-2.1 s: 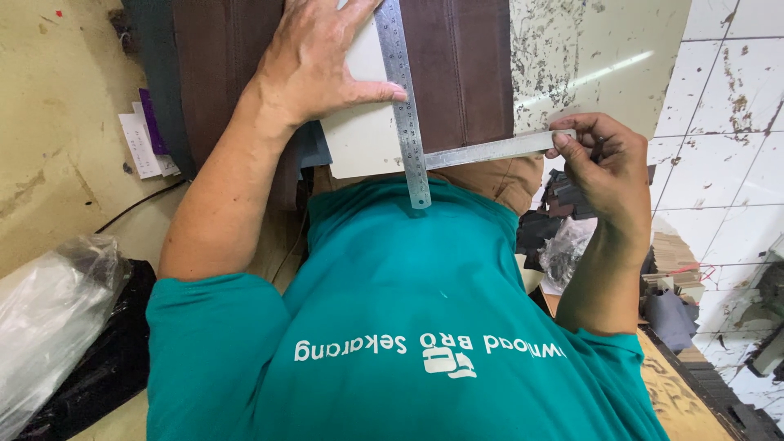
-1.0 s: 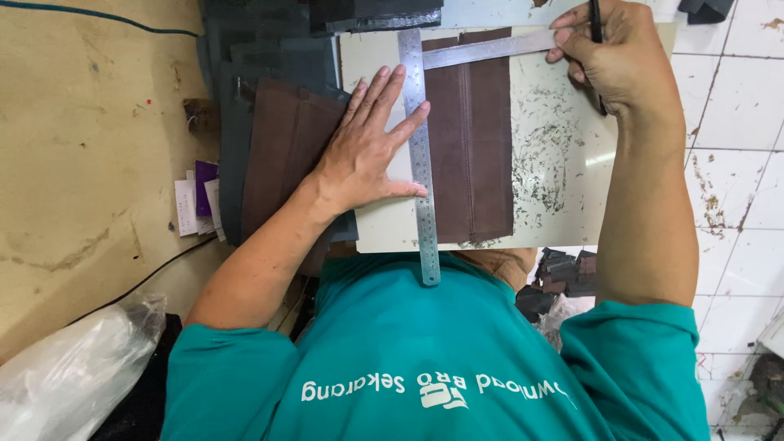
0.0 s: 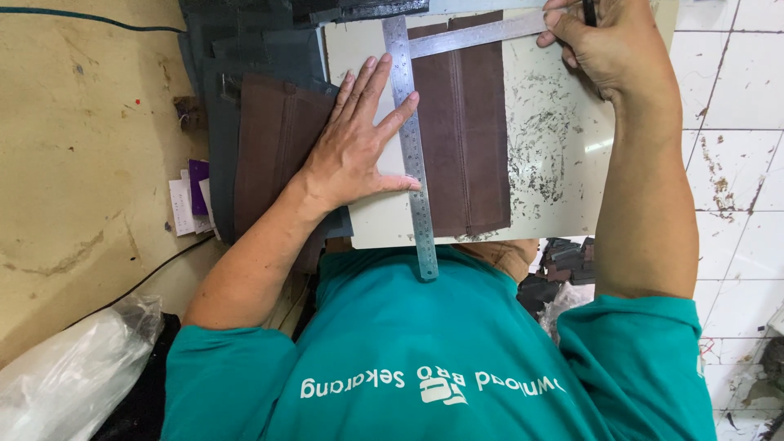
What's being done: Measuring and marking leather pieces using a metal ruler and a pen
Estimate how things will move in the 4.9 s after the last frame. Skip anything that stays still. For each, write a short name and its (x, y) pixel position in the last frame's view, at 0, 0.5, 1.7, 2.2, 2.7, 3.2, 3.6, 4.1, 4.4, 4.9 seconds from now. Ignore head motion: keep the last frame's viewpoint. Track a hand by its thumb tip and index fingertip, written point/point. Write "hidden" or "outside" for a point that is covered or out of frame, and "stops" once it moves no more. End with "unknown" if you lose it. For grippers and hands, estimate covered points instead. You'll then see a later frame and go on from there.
long steel ruler: (412, 147) (410, 145) (410, 145) (409, 146) (409, 144) (411, 165) stops
short steel ruler: (483, 34) (484, 34) (480, 34) (479, 35) (486, 49) (503, 235) stops
black pen: (589, 17) (587, 19) (587, 18) (586, 19) (597, 35) (594, 228) (582, 232) stops
brown leather panel: (459, 126) (459, 125) (458, 126) (457, 127) (459, 128) (460, 151) stops
left hand: (421, 191)/(419, 93) (420, 192)/(413, 88) (421, 189)/(409, 82) (421, 189)/(408, 82) (418, 189)/(408, 83) (416, 186)/(406, 93) stops
right hand: (552, 16)/(551, 13) (545, 14)/(552, 17) (546, 15)/(550, 31) (545, 16)/(546, 33) (554, 28)/(557, 46) (557, 222)/(557, 216) (546, 226)/(547, 220) stops

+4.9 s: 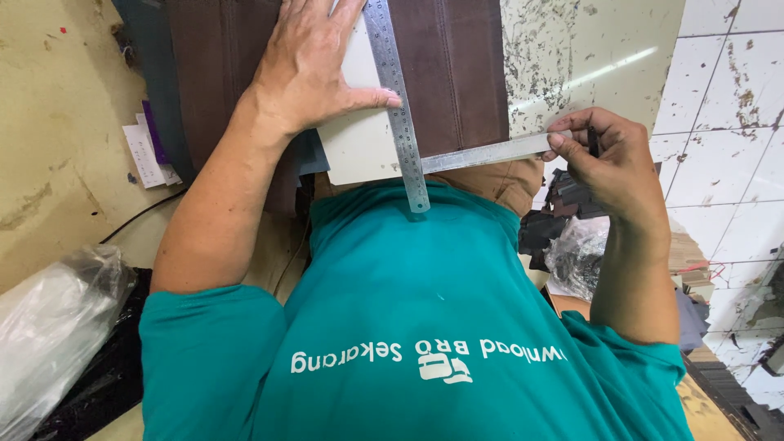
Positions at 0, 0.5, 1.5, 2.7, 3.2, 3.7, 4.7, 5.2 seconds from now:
long steel ruler: (392, 81) (392, 81) (392, 72) (392, 56) (393, 53) (396, 70) (392, 56) (361, 69)
short steel ruler: (496, 152) (496, 152) (514, 133) (537, 63) stops
black pen: (593, 143) (593, 144) hidden outside outside (450, 179) outside (402, 207)
brown leather panel: (450, 55) (450, 56) (442, 34) (430, 47) (425, 42) (439, 41) (432, 43) (436, 37)
left hand: (400, 106)/outside (401, 107)/outside (398, 108)/outside (407, 116)/outside (406, 118)/outside (408, 115)/outside (405, 116)/outside (396, 137)/(349, 23)
right hand: (551, 138)/(551, 129) (550, 137)/(550, 128) (576, 130)/(574, 120) outside outside (446, 185)/(441, 171) outside (396, 206)/(404, 158)

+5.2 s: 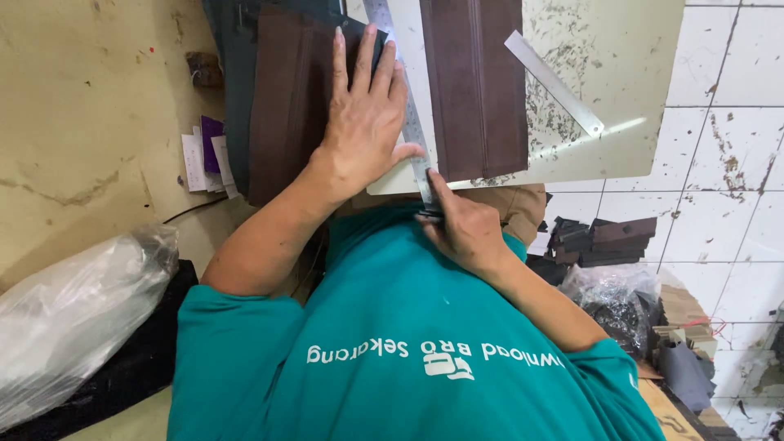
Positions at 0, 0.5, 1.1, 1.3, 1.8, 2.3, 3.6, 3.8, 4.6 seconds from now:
long steel ruler: (403, 98) (564, 54) (601, 22) (598, 25) (610, 8) (619, 7) (604, 31) (604, 31) (610, 50)
black pen: (429, 218) (571, 192) (620, 149) (615, 146) (588, 126) (604, 122) (585, 144) (632, 155) (630, 181)
brown leather panel: (292, 96) (292, 96) (292, 96) (292, 96) (292, 96) (292, 96) (321, 125) (321, 116) (465, 88)
left hand: (429, 155)/(402, 59) (414, 32)/outside (456, 28)/outside (455, 37)/(430, 14) outside unknown
right hand: (422, 218)/(435, 173) (550, 182)/(579, 149) (594, 139)/(622, 105) (587, 139)/(619, 115) (559, 117)/(585, 102) (577, 108)/(602, 95) (558, 135)/(580, 139) (604, 146)/(625, 146) (608, 169)/(625, 170)

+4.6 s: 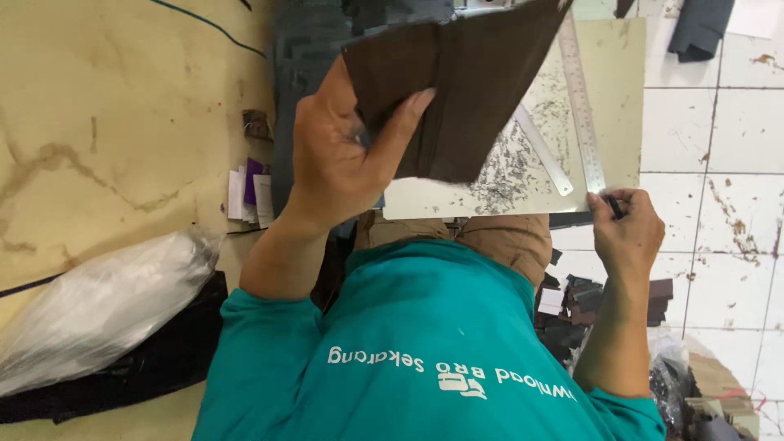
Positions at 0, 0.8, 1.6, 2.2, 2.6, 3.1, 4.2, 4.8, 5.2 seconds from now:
long steel ruler: (581, 98) (578, 107) (578, 102) (579, 106) (575, 112) (571, 113) (560, 105) stops
black pen: (615, 207) (615, 204) (605, 195) (616, 203) (609, 216) (603, 214) (584, 213) stops
brown leather panel: (451, 92) (446, 109) (459, 94) (399, 101) (407, 105) (449, 118) (464, 116) (470, 102) (477, 105)
left hand: (425, 110)/(404, 66) (442, 67)/(434, 41) (445, 57)/(400, 67) (363, 170)/(369, 170) (370, 122)/(345, 95) (439, 153)/(422, 129) (451, 71)/(432, 29) (457, 45)/(444, 32) (465, 77)/(467, 71)
right hand: (594, 197)/(609, 198) (585, 194)/(603, 199) (588, 188)/(606, 178) (592, 190)/(603, 194) (579, 199)/(582, 192) (572, 197)/(573, 190) (556, 199)/(553, 191) stops

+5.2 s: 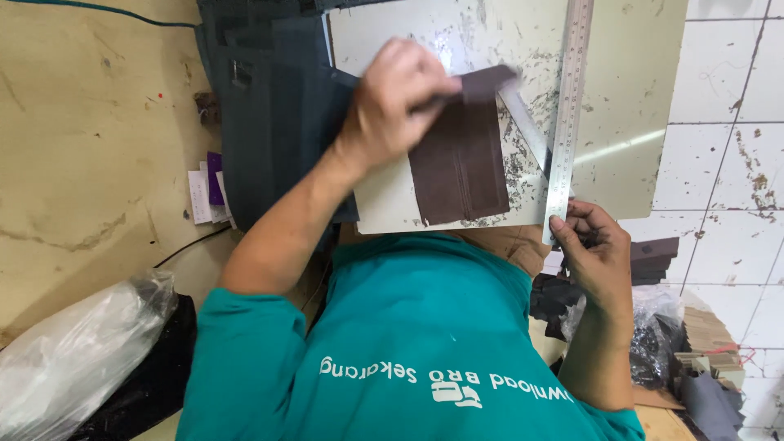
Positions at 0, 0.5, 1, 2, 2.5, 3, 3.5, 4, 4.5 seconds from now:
long steel ruler: (567, 120) (566, 129) (567, 128) (411, 142) (409, 144) (409, 148) (411, 155) (410, 162) (411, 164)
short steel ruler: (529, 132) (529, 132) (529, 132) (529, 132) (529, 132) (537, 139) (565, 180) (501, 216) (499, 216)
black pen: (587, 236) (590, 239) (590, 239) (465, 263) (460, 259) (572, 212) (651, 237) (592, 226) (589, 225)
brown leather panel: (461, 129) (458, 152) (459, 152) (456, 120) (457, 122) (458, 124) (460, 134) (456, 139) (457, 141)
left hand: (445, 89)/(447, 83) (433, 155)/(439, 169) (432, 156)/(441, 170) (406, 135)/(390, 79) (413, 155)/(421, 106) (420, 190)/(420, 104) stops
right hand: (554, 222)/(558, 207) (554, 221)/(558, 210) (555, 221)/(559, 212) (435, 260)/(436, 244) (435, 257)/(434, 244) (559, 197)/(572, 185) (626, 192)/(631, 192) (550, 203)/(553, 198) (549, 201)/(552, 197)

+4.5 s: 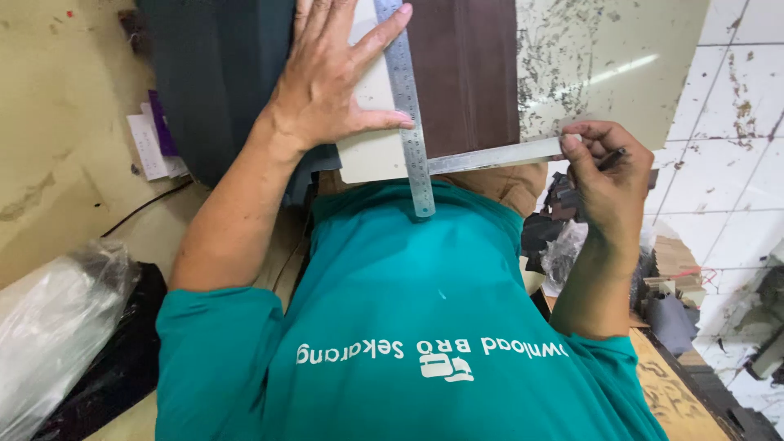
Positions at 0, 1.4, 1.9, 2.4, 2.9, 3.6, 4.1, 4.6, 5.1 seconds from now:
long steel ruler: (405, 93) (404, 89) (404, 89) (404, 91) (404, 91) (405, 91) (405, 91) (406, 85) (403, 53)
short steel ruler: (502, 154) (513, 156) (506, 157) (505, 156) (505, 155) (504, 155) (504, 155) (505, 155) outside
black pen: (609, 160) (620, 160) (614, 160) (611, 159) (610, 159) (608, 160) (608, 160) (613, 156) outside
brown leather panel: (463, 61) (461, 61) (461, 61) (461, 62) (461, 63) (460, 63) (460, 63) (462, 51) (463, 17)
left hand: (413, 124)/(409, 9) (413, 120)/outside (413, 120)/outside (415, 120)/outside (415, 119)/outside (414, 119)/outside (415, 118)/outside (419, 120)/outside (421, 125)/outside
right hand: (565, 134)/(567, 130) (572, 137)/(575, 134) (568, 136)/(571, 132) (565, 136)/(569, 130) (563, 135)/(567, 131) (564, 135)/(568, 132) (563, 136)/(567, 130) (573, 132)/(573, 127) outside

